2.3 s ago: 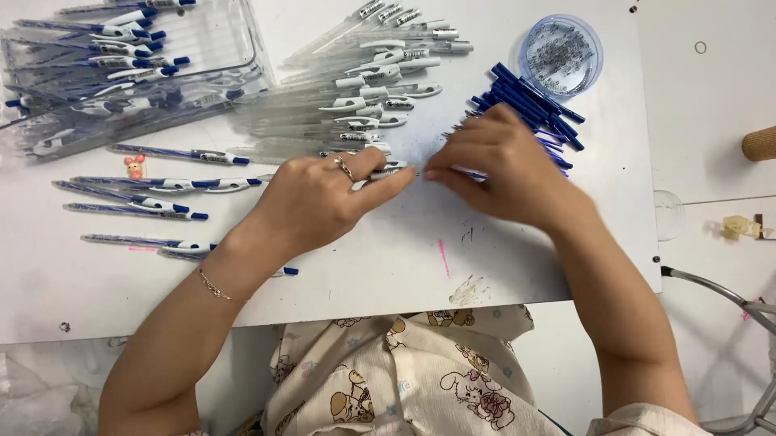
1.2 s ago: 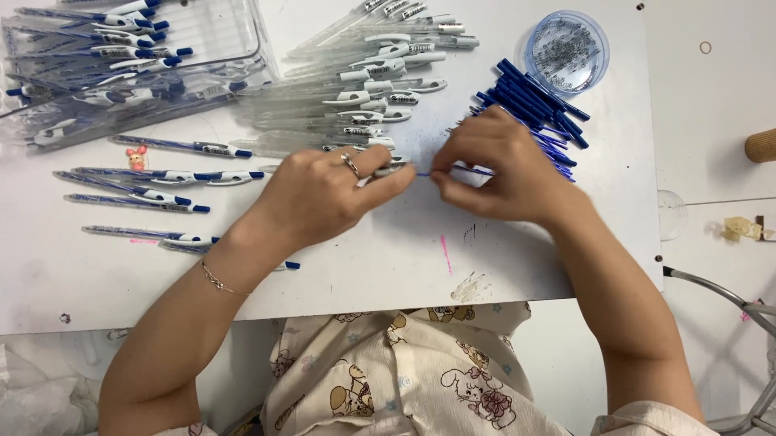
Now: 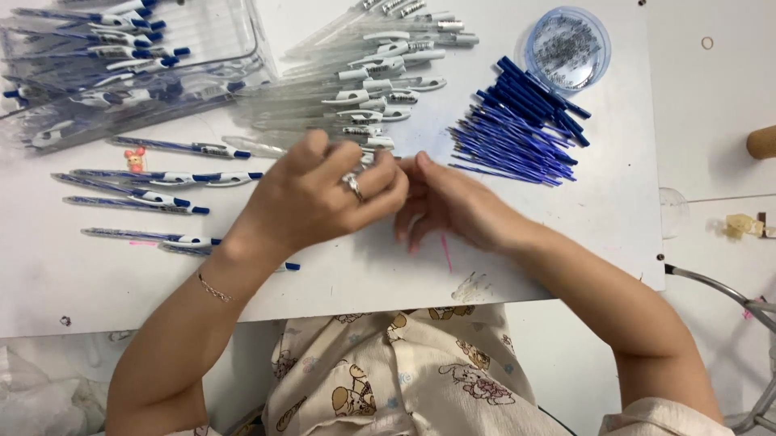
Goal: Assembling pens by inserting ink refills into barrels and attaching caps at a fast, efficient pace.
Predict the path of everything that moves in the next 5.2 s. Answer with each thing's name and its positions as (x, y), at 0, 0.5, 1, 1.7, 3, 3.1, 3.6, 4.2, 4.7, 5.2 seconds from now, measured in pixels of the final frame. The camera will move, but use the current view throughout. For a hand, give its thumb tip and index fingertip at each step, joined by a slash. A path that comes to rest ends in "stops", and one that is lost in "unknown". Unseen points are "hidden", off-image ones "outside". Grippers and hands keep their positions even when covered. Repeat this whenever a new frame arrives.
clear pen with white clip: (309, 154) (333, 157) (312, 103) hidden hidden hidden hidden hidden hidden hidden
clear pen with white clip: (227, 257) (227, 257) (227, 257) (227, 257) (290, 119) (295, 119) (330, 152) (334, 159) (275, 126) (308, 139)
thin blue ink refill: hidden hidden hidden hidden (386, 115) (389, 119) (414, 168) (423, 175) (509, 113) hidden
dark blue plunger tube: hidden hidden hidden hidden (577, 75) (567, 21) (553, 81) hidden hidden hidden
left hand: (385, 155)/(390, 173) (373, 160)/(405, 165) (326, 109)/(358, 102) (337, 159)/(317, 147) (334, 97)/(356, 116) (347, 99)/(364, 120) (386, 143)/(386, 163) (379, 141)/(404, 162) (351, 109)/(359, 124) (375, 137)/(376, 159)
right hand: (419, 155)/(372, 182) (446, 141)/(425, 130) (587, 36)/(580, 29) (577, 36)/(567, 40) (592, 77)/(580, 83) (608, 31)/(583, 30) (582, 88)/(575, 83) (458, 175)/(450, 135) (552, 120)/(553, 125) (569, 104)/(575, 98)

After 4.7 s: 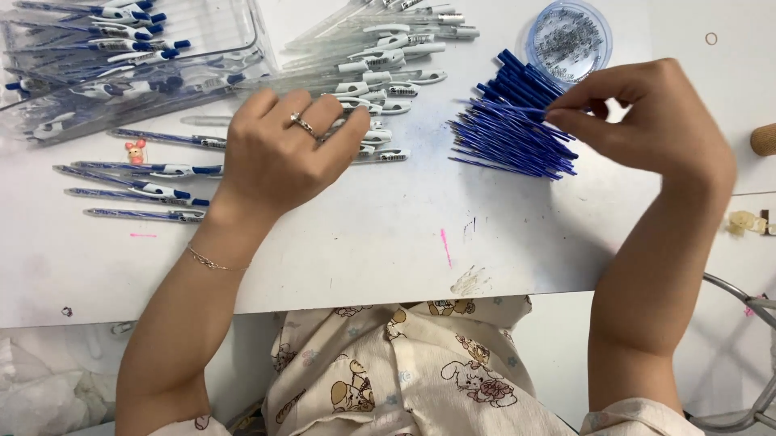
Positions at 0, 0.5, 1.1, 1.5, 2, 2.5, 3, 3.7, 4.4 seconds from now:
clear pen with white clip: (273, 121) (305, 133) (322, 145) (308, 103) (302, 82) hidden hidden hidden hidden
clear pen with white clip: (200, 171) (200, 171) (200, 171) (200, 171) (200, 171) (187, 170) (295, 130) (307, 116) (332, 148)
dark blue plunger tube: hidden hidden hidden hidden hidden hidden (359, 127) (554, 70) (553, 79)
left hand: (350, 104)/(357, 120) (374, 132)/(374, 154) (408, 148)/(399, 167) (325, 81)/(354, 75) (311, 87)/(336, 60) (202, 162)/(221, 165) (321, 138)/(342, 117) (339, 126)/(382, 106) (364, 144)/(429, 144)
right hand: (552, 115)/(553, 120) (569, 100)/(576, 93) (421, 157)/(397, 156) (583, 18)/outside (586, 19)/outside (589, 14)/(589, 3) (446, 120)/(447, 90) (576, 76)/(579, 84) (427, 168)/(423, 161)

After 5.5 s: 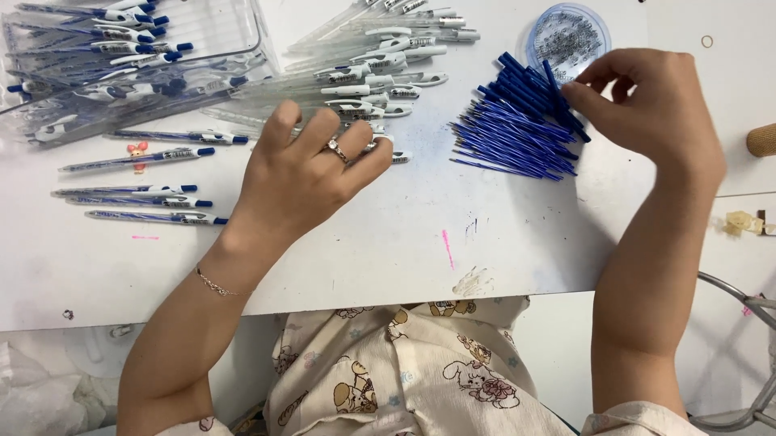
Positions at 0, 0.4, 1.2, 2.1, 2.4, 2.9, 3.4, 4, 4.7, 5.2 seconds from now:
clear pen with white clip: (297, 131) (302, 132) (307, 131) (322, 159) (331, 158) (308, 110) (305, 95) hidden hidden hidden
clear pen with white clip: (182, 137) (182, 137) (182, 137) (182, 137) (182, 137) (182, 137) (182, 137) (182, 137) (168, 148) (339, 154)
dark blue plunger tube: hidden hidden hidden hidden hidden hidden hidden hidden (231, 161) (380, 107)
left hand: (358, 122)/(366, 150) (359, 126)/(364, 159) (349, 130)/(368, 160) (401, 170)/(407, 177) (399, 172)/(408, 174) (324, 100)/(356, 96) (322, 75)/(344, 78) (373, 123)/(381, 69) (205, 163)/(217, 153) (421, 139)/(427, 141)
right hand: (572, 90)/(580, 93) (553, 96)/(547, 91) (595, 83)/(592, 67) (435, 148)/(390, 175) (418, 143)/(391, 179) (596, 33)/(590, 22) (565, 48)/(566, 38) (563, 52)/(564, 42) (562, 55)/(565, 43) (447, 157)/(447, 163)

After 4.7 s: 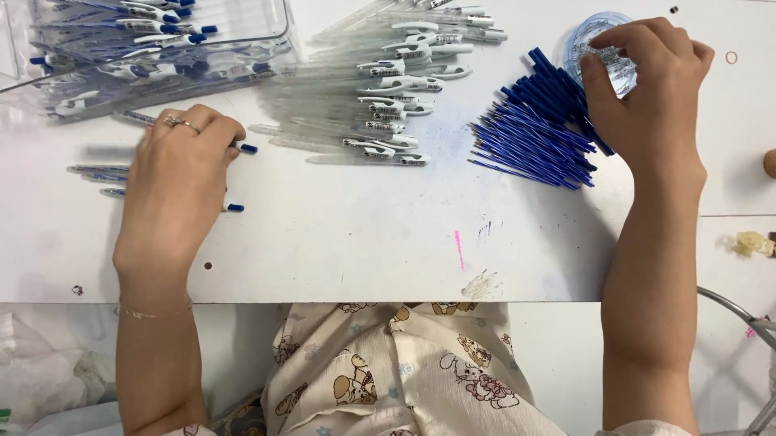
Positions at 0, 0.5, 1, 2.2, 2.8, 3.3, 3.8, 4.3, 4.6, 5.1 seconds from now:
clear pen with white clip: (188, 131) (367, 149) (310, 113) (289, 121) (320, 126) (339, 146) (335, 97) (376, 41) (382, 32) hidden
dark blue plunger tube: (247, 148) (402, 103) (584, 51) hidden hidden hidden hidden hidden hidden hidden
left hand: (221, 148)/(234, 139) (445, 139)/(451, 141) (337, 86)/(382, 100) (364, 110)/(384, 132) (392, 127)/(398, 148) (432, 199)/(438, 180) (348, 83)/(370, 91) (416, 33)/(426, 38) (417, 39)/(422, 41) (399, 21)/(399, 31)
right hand: (590, 61)/(594, 49) (469, 159)/(467, 165) (614, 57)/(617, 67) (504, 163)/(496, 164) (575, 124)/(573, 119) (431, 146)/(408, 190) (624, 38)/(612, 31) (594, 50)/(608, 25) (596, 52)/(614, 22) (597, 54)/(615, 26)

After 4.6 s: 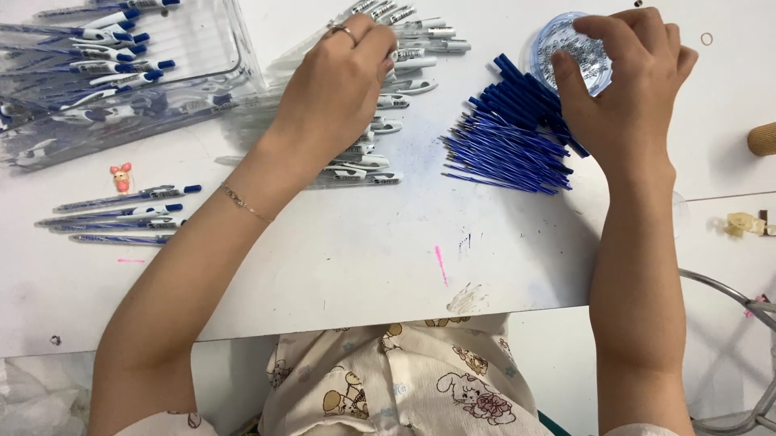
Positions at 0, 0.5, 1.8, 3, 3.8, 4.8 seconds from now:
clear pen with white clip: (127, 199) (127, 199) (383, 202) (288, 153) (261, 148) (311, 174)
left hand: (378, 59)/(382, 60) (353, 45)/(357, 53) (430, 180)/(439, 199) (378, 138)/(360, 177) (340, 124)/(341, 163) (406, 193)/(393, 202)
right hand: (560, 57)/(575, 25) (562, 58)/(576, 30) (427, 218)/(427, 183) (565, 103)/(565, 98) (525, 140)/(530, 144) (413, 169)/(392, 216)

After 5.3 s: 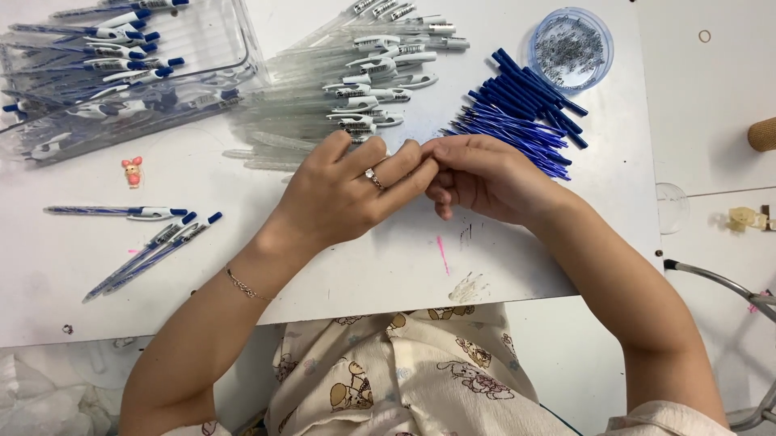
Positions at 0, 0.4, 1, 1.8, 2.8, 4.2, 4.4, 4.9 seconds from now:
clear pen with white clip: (333, 150) (337, 152) (310, 103) (325, 76) hidden hidden hidden hidden
clear pen with white clip: (139, 256) (139, 256) (139, 256) (139, 256) (189, 235) (320, 145) (318, 156) (298, 135)
thin blue ink refill: hidden hidden hidden hidden hidden (420, 140) (426, 159) (516, 117)
dark blue plunger tube: hidden hidden hidden hidden (256, 199) (543, 78) hidden hidden
left hand: (422, 166)/(427, 154) (412, 163)/(423, 153) (347, 83)/(364, 76) (332, 96)/(379, 79) (244, 207)/(247, 196) (379, 131)/(405, 139) (405, 155)/(434, 158) (363, 112)/(385, 128)
right hand: (438, 152)/(408, 165) (427, 184)/(421, 175) (389, 229)/(390, 231) (578, 32)/(572, 33) (510, 70)/(507, 73) (550, 77)/(553, 69) (469, 150)/(463, 123) (558, 126)/(562, 126)

